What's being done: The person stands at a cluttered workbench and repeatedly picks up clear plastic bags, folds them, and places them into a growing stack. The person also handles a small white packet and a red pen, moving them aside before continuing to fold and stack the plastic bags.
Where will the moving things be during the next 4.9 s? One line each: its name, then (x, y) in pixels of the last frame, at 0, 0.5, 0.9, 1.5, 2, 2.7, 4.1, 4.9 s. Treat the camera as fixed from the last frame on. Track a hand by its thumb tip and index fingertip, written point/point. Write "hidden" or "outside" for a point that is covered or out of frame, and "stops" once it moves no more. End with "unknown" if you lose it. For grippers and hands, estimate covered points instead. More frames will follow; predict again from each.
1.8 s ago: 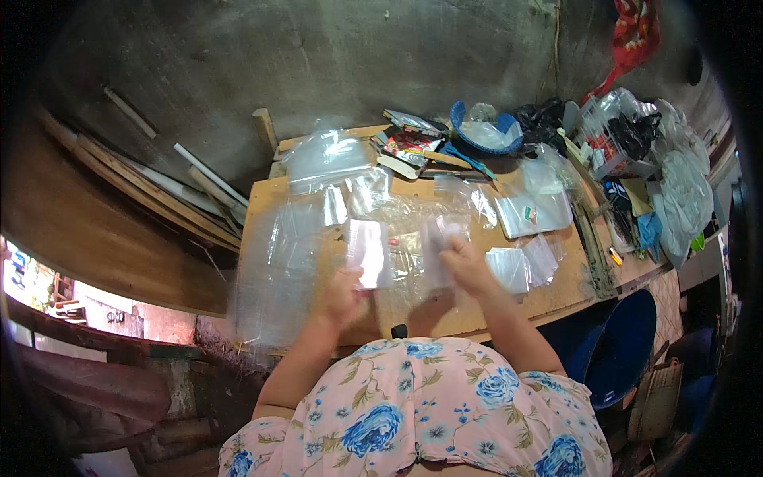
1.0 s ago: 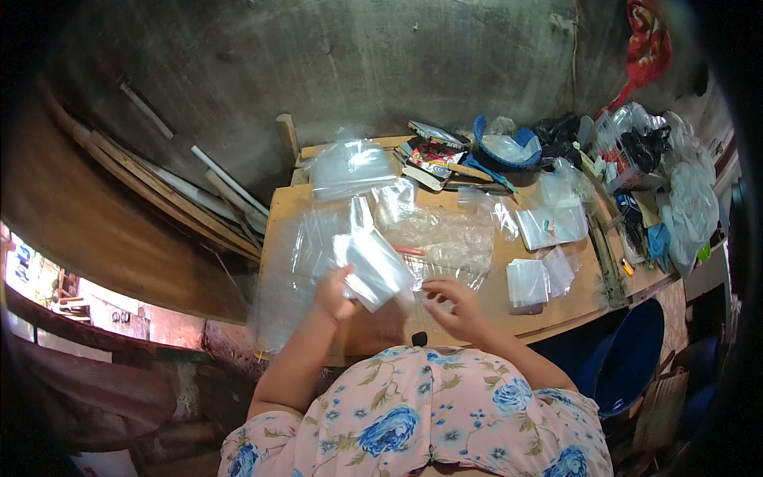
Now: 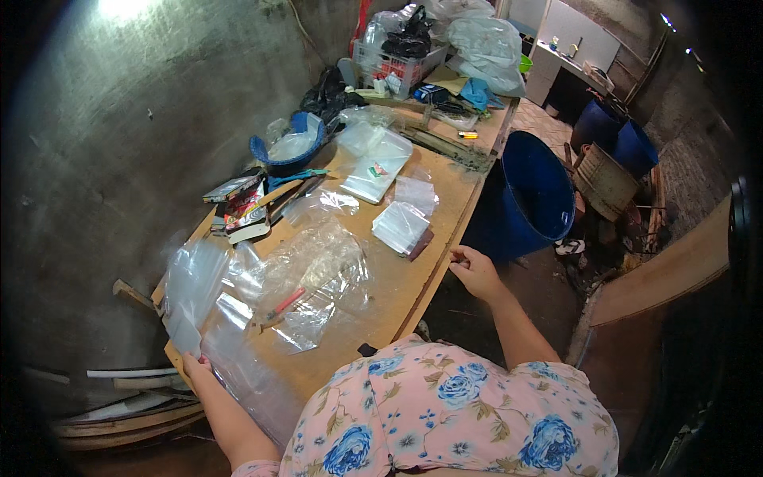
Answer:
thin bunch of small clear plastic bags: (415, 196) (415, 196) (408, 197) (397, 209) (418, 186) (390, 224) hidden hidden
left hand: (183, 349)/(188, 353) (289, 297)/(269, 288) (390, 261)/(363, 256) (395, 255)/(368, 241) (396, 253)/(369, 240) (388, 245)/(371, 242) (393, 247)/(376, 232) (392, 247)/(376, 233)
right hand: (451, 265)/(452, 251) (401, 230)/(404, 212) (406, 199)/(407, 174) (409, 220)/(402, 203) (422, 192)/(417, 191) (398, 235)/(393, 209) (409, 212)/(407, 209) (396, 236)/(388, 223)

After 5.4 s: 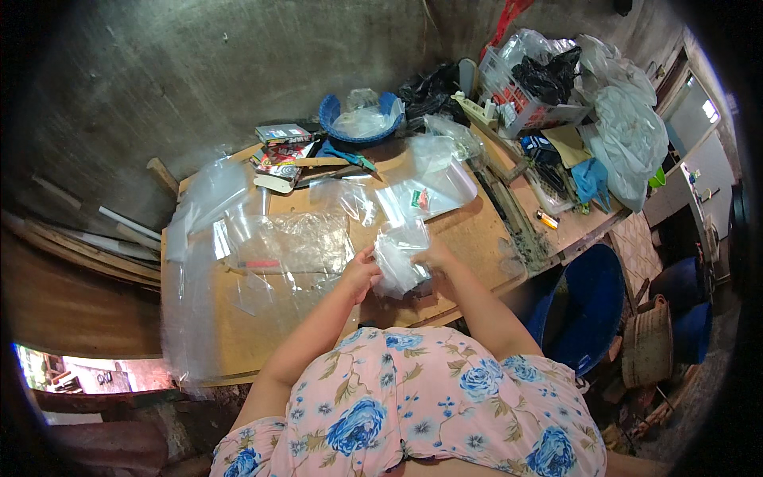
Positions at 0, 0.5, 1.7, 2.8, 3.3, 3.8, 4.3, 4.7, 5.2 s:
thick stack of small clear plastic bags: (401, 261) (382, 267) (301, 271) (346, 264) (385, 245) (422, 234) (405, 222) (399, 223) (408, 233)
left hand: (381, 267)/(375, 247) (385, 262)/(381, 262) (304, 274)/(299, 268) (330, 264)/(345, 262) (334, 278)/(332, 274) (334, 203)/(339, 206) (411, 250)/(383, 219) (385, 239)/(382, 239) (350, 222)/(349, 217)
right hand: (411, 261)/(409, 237) (392, 267)/(394, 244) (365, 186)/(365, 178) (360, 271)/(355, 249) (397, 250)/(399, 230) (432, 244)/(434, 227) (417, 237)/(422, 217) (405, 237)/(411, 218) (419, 239)/(424, 223)

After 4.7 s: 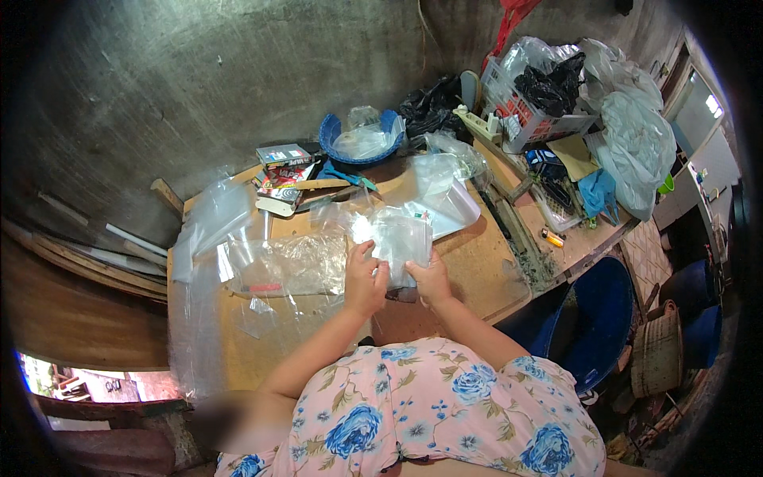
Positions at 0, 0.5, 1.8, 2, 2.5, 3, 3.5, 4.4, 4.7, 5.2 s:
thick stack of small clear plastic bags: (399, 249) (409, 258) (398, 267) (398, 267) (386, 272) (369, 273) (332, 270) (325, 269) (322, 271) (329, 270)
left hand: (385, 266)/(382, 266) (350, 249)/(349, 242) (380, 269)/(361, 240) (393, 281)/(363, 245) (382, 284)/(380, 272) (365, 282)/(362, 267) (331, 281)/(328, 272) (325, 280)/(320, 272) (323, 282)/(318, 273) (329, 282)/(324, 274)
right hand: (406, 263)/(412, 243) (420, 264)/(425, 247) (412, 271)/(413, 251) (409, 273)/(411, 253) (401, 273)/(408, 245) (387, 245)/(390, 245) (374, 198)/(381, 197) (356, 201)/(362, 199) (358, 200)/(369, 185) (367, 206)/(365, 200)

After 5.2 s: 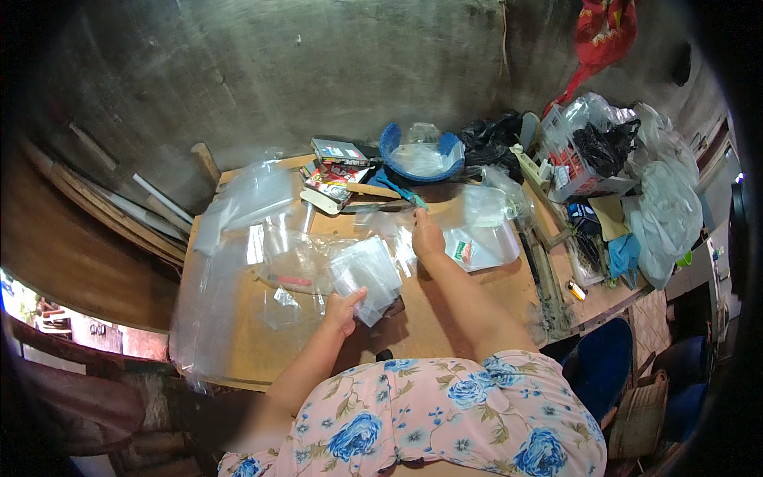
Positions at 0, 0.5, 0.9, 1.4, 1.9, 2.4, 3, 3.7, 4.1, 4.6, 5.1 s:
thick stack of small clear plastic bags: (366, 278) (368, 274) (375, 273) (385, 281) (390, 281) (394, 282) (399, 287) (430, 294) (421, 276) (412, 282) (405, 275)
single small clear plastic bag: (408, 244) (383, 253) (386, 259) hidden hidden hidden hidden hidden hidden hidden hidden
left hand: (365, 290)/(360, 281) (367, 284)/(364, 274) (368, 285)/(369, 272) (380, 294)/(378, 280) (383, 295)/(381, 280) (388, 296)/(376, 274) (382, 282)/(375, 262) (362, 249)/(360, 235) (416, 287)/(414, 280) (411, 290)/(393, 271) (415, 296)/(410, 289)
right hand: (415, 223)/(414, 217) (391, 251)/(397, 235) (392, 262)/(390, 252) (401, 281)/(405, 266) (412, 260)/(417, 249) (398, 293)/(416, 265) (403, 293)/(416, 267) (438, 301)/(448, 276) (425, 285)/(438, 265) (423, 298)/(429, 269) (417, 327)/(420, 289)

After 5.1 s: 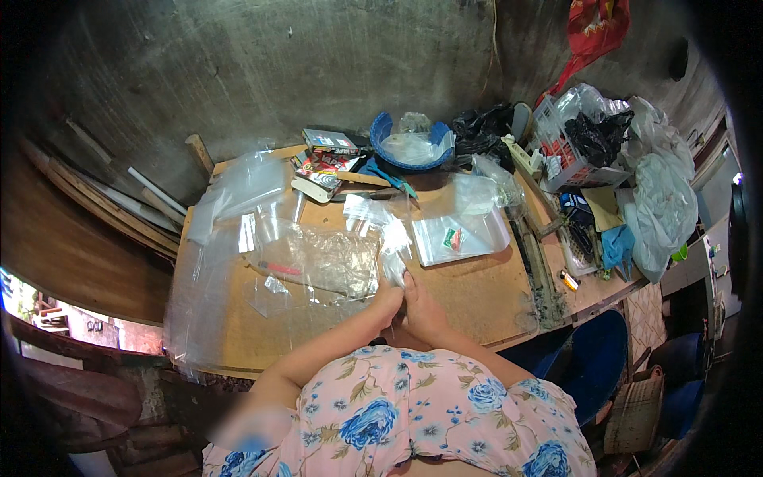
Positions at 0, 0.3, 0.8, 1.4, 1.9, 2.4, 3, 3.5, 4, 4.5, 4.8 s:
thick stack of small clear plastic bags: (395, 262) (401, 262) (393, 269) (382, 281) (323, 282) (329, 271) (368, 288) (368, 288) (368, 288) (373, 267) (385, 258)
large crinkled clear bag with red label: (318, 262) (318, 262) (322, 262) (326, 268) (338, 309) (346, 302) (387, 317) (387, 317) (386, 302) (393, 290) (406, 287)
large flat clear plastic bag: (305, 304) (305, 304) (305, 304) (305, 304) (305, 304) (305, 304) (321, 301) (325, 296) stops
left hand: (405, 283)/(400, 277) (395, 283)/(393, 276) (350, 266)/(347, 263) (365, 286)/(369, 274) (388, 351)/(399, 340) (280, 307)/(275, 293) (286, 281)/(291, 278) (398, 377)/(409, 348) (396, 354)/(415, 324) (386, 326)/(400, 295) (384, 304)/(385, 262)
right hand: (406, 314)/(408, 276) (418, 296)/(413, 271) (411, 290)/(400, 268) (383, 287)/(378, 289) (319, 294)/(321, 263) (335, 286)/(341, 250) (429, 379)/(434, 363) (463, 390)/(465, 381) (398, 318)/(400, 300) (374, 293)/(373, 264) (387, 291)/(382, 265)

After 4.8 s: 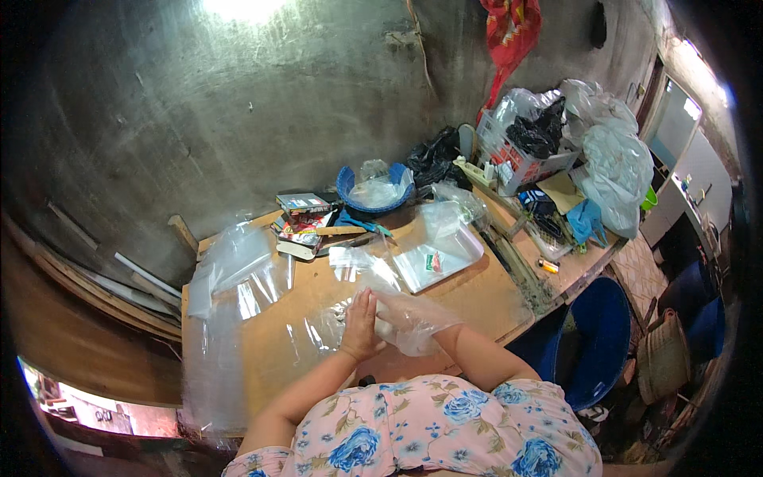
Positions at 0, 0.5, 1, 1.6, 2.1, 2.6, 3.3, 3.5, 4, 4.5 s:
thick stack of small clear plastic bags: (378, 293) (351, 260) (379, 228) (382, 182) stops
large crinkled clear bag with red label: (403, 312) (359, 249) (379, 217) (404, 179) stops
large flat clear plastic bag: (328, 336) (328, 336) (328, 336) (328, 336) (328, 336) (343, 328) (356, 325) stops
left hand: (387, 334)/(379, 296) (363, 283)/(365, 282) (327, 335)/(317, 328) (330, 372)/(305, 355) (326, 368)/(306, 348) (302, 377)/(286, 355) (331, 361)/(324, 337) (383, 337)/(380, 318) (386, 335)/(383, 317) unknown
right hand: (387, 320)/(377, 299) (415, 292)/(417, 257) (393, 211)/(389, 199) (366, 253)/(366, 229) (378, 351)/(371, 328) (400, 312)/(399, 304) (410, 339)/(411, 324) (410, 340)/(411, 325) (443, 335)/(448, 323) (515, 310)/(526, 311)

